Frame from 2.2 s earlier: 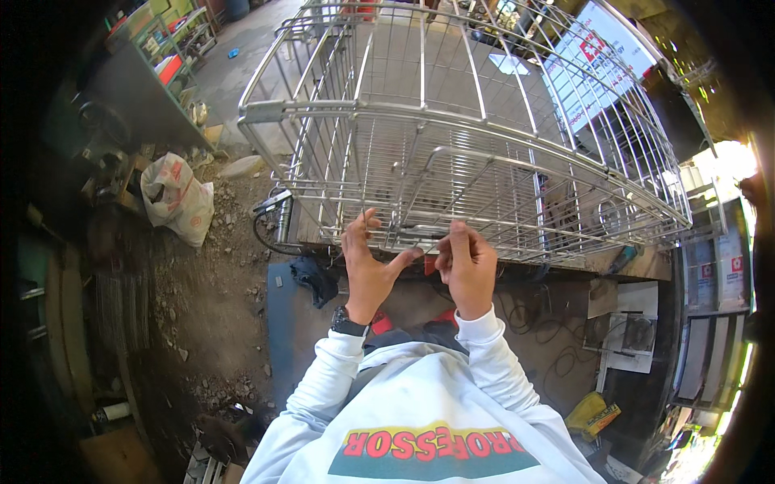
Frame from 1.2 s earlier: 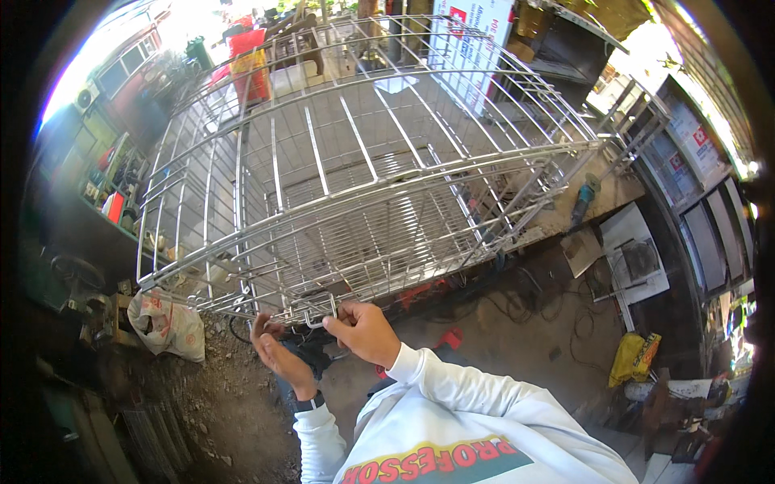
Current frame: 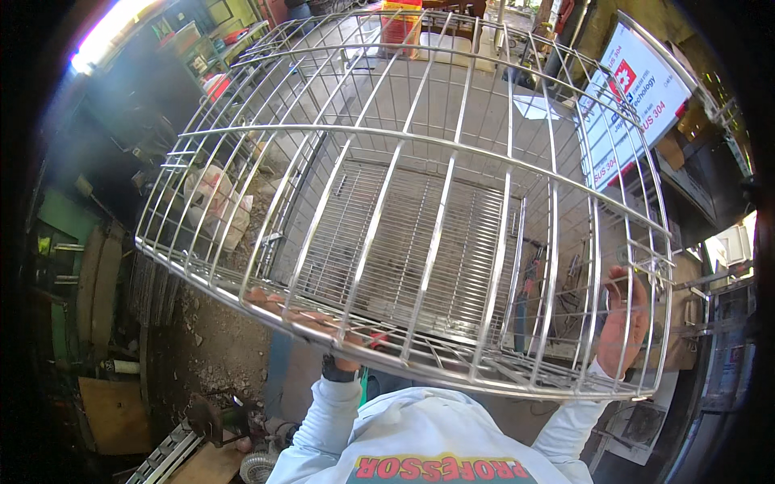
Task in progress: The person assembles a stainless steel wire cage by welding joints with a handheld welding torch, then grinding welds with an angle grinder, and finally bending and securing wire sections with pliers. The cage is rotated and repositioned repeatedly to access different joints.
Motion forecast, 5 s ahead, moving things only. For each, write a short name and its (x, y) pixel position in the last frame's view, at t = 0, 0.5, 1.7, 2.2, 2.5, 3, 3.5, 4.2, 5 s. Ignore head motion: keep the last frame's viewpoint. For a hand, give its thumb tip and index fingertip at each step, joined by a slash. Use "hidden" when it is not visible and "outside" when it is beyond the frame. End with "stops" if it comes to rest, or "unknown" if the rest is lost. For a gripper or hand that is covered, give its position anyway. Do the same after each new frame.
stainless steel wire cage: (412, 212) (328, 191) (383, 184) (373, 168) (380, 152) (366, 154) (393, 176) (360, 222) (338, 319)
left hand: (336, 315)/(297, 288) (270, 219)/(247, 198) (277, 346)/(265, 335) (268, 349)/(261, 325) (246, 321)/(250, 285) (189, 169)/(202, 158) (269, 332)/(258, 312) (175, 278)/(189, 251) (163, 302)/(164, 287)
right hand: (629, 305)/(620, 270) (546, 306)/(539, 284) (573, 227)/(573, 213) (574, 205)/(551, 202) (575, 202)/(555, 198) (394, 331)/(386, 285) (580, 127)/(573, 120) (561, 179)/(545, 184) (453, 416)/(452, 399)

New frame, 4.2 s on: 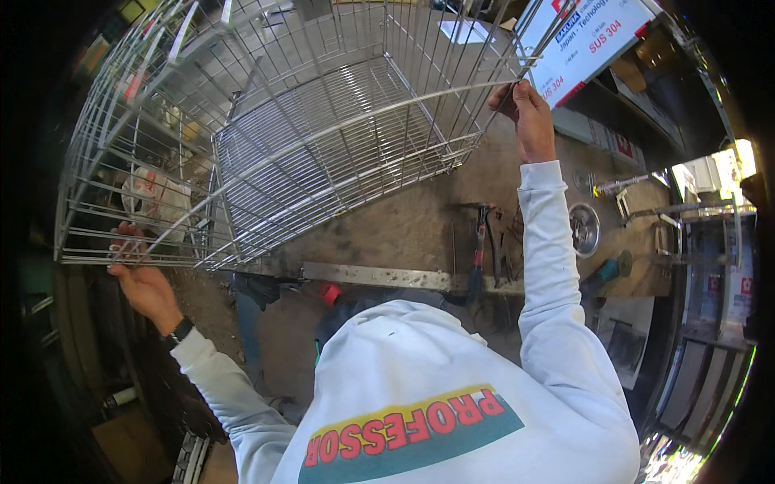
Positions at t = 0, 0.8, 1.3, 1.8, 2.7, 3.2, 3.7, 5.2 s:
stainless steel wire cage: (291, 133) (292, 245) (289, 211) stops
red and black welding torch: (480, 237) (480, 237) (477, 222) (487, 231) (602, 292) (677, 425) (622, 322) (599, 254)
left hand: (109, 267)/(119, 233) (110, 302)/(108, 284) (114, 369)/(96, 334) (389, 386)/(365, 347) (447, 417)/(397, 400) (438, 413)/(406, 406) (467, 346)/(469, 338) outside
right hand: (521, 83)/(504, 89) (441, 354)/(434, 334) (461, 248)/(480, 242) (477, 250)/(479, 248) (579, 320)/(582, 299) (658, 441)/(697, 421) (614, 332)/(631, 320) (592, 275)/(600, 250)

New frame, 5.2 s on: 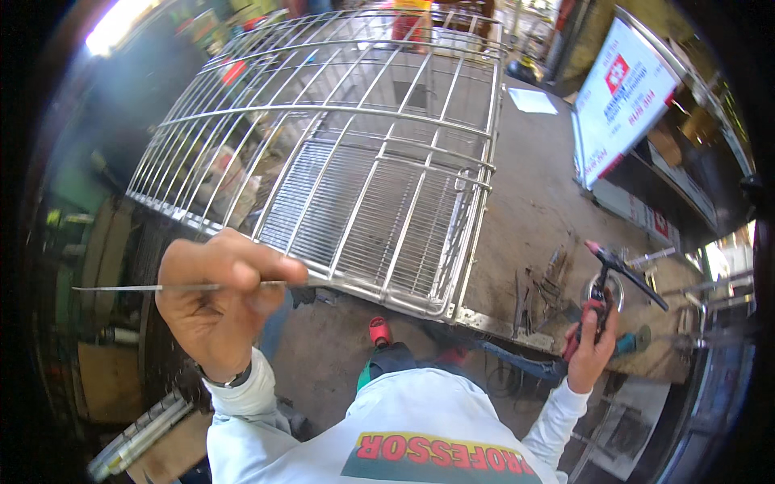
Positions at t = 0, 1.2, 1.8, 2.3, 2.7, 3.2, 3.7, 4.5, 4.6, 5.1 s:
red and black welding torch: (598, 290) (584, 303) (526, 281) (549, 316) (550, 314) (558, 326) (559, 341) (538, 322) (533, 318) (522, 316)
thin metal filler rod: (176, 288) (219, 266) (225, 261) (226, 279) (244, 289) (246, 293) (245, 291) (244, 279) (242, 277) (233, 278)
left hand: (276, 311)/(247, 282) (304, 299)/(284, 242) (308, 282)/(290, 251) (303, 293)/(292, 254) (296, 302)/(289, 262) (292, 302)/(292, 260) (302, 285)/(294, 244) (296, 292)/(289, 249) (294, 289)/(289, 245) (275, 282)/(270, 240)
right hand: (591, 312)/(604, 293) (624, 310)/(615, 259) (569, 329)/(551, 261) (561, 385)/(584, 295) (557, 373)/(588, 276) (548, 402)/(601, 298) (545, 429)/(571, 327) (537, 396)/(583, 294) (528, 398)/(573, 295) (509, 383)/(558, 285)

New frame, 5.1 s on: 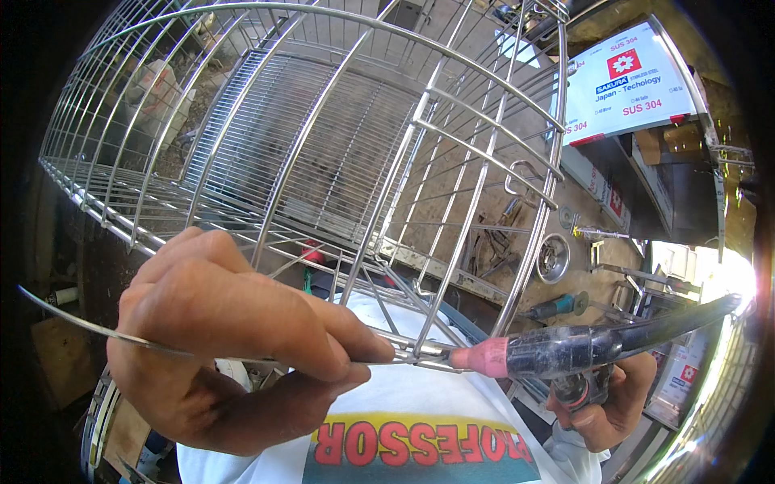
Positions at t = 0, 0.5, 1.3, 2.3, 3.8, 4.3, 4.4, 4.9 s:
red and black welding torch: (569, 358) (584, 379) (583, 380) (577, 399) (586, 360) (605, 284) (597, 269) (600, 286)
thin metal filler rod: (206, 356) (251, 409) (266, 414) (258, 452) (174, 384) (77, 192) (85, 250) outside
left hand: (291, 362)/(290, 322) (356, 408)/(368, 389) (369, 413)/(377, 391) (364, 430)/(369, 425) (301, 391)/(264, 358) (163, 256)/(151, 126) (168, 205)/(203, 85) outside
right hand: (558, 426)/(602, 331) (562, 446)/(572, 393) (570, 449)/(598, 360) (568, 463)/(600, 372) (581, 423)/(619, 319) (608, 348)/(616, 267) (605, 328)/(608, 258) (601, 303)/(595, 282)

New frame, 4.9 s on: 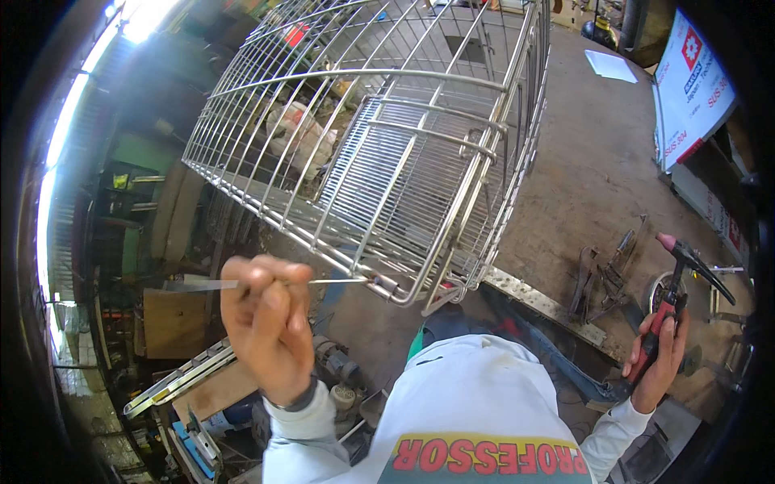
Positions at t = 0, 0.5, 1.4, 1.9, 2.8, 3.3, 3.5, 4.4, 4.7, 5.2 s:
red and black welding torch: (672, 290) (573, 197) (566, 216) stops
rusty locking pliers: (581, 281) (577, 276) (569, 268) (608, 332) (491, 474) (528, 439) (528, 466) outside (516, 447) (521, 444)
left hand: (267, 288)/(256, 261) (533, 350)/(534, 329) (538, 296)/(531, 290) (585, 360)/(591, 348) (360, 453)/(452, 445) (372, 429)/(470, 386) (364, 441)/(468, 402) (414, 339)/(474, 382) (429, 326)/(471, 362) (418, 309)/(458, 333)
right hand: (674, 315)/(674, 293) (569, 203)/(573, 198) (566, 283)/(574, 287) (564, 376)/(574, 358) (335, 436)/(440, 421) (341, 413)/(440, 389) (336, 428)/(430, 412) outside (322, 391)/(355, 388) (330, 413)/(366, 399)

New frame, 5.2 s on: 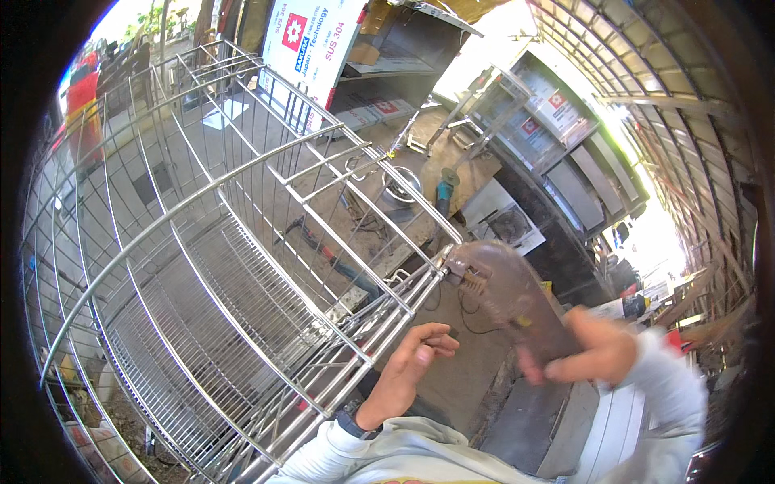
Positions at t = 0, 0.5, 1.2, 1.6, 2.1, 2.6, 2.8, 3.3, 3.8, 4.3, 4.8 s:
red and black welding torch: (317, 242) (317, 242) (317, 242) (317, 242) (317, 242) (317, 242) (317, 242) (331, 238) (377, 244) (435, 253) (437, 272)
rusty locking pliers: (515, 309) (506, 319) (479, 319) (543, 299) (498, 271) (456, 255) (402, 259) hidden hidden hidden hidden
left hand: (432, 349)/(446, 328) (508, 415)/(523, 409) (402, 404)/(406, 398) (446, 403)/(463, 389) (410, 312)/(418, 284) (435, 320)/(415, 314) (435, 335)/(440, 325) (407, 407)/(398, 410) (373, 431)/(365, 431) outside outside
right hand: (549, 380)/(527, 366) (547, 386)/(532, 370) (494, 390)/(479, 368) (578, 355)/(542, 325) (516, 306)/(483, 280) (476, 275)/(447, 269) (405, 268)/(395, 267) (346, 241)/(345, 232) (335, 233)/(338, 228) (441, 265)/(444, 268) (428, 269)/(429, 266)

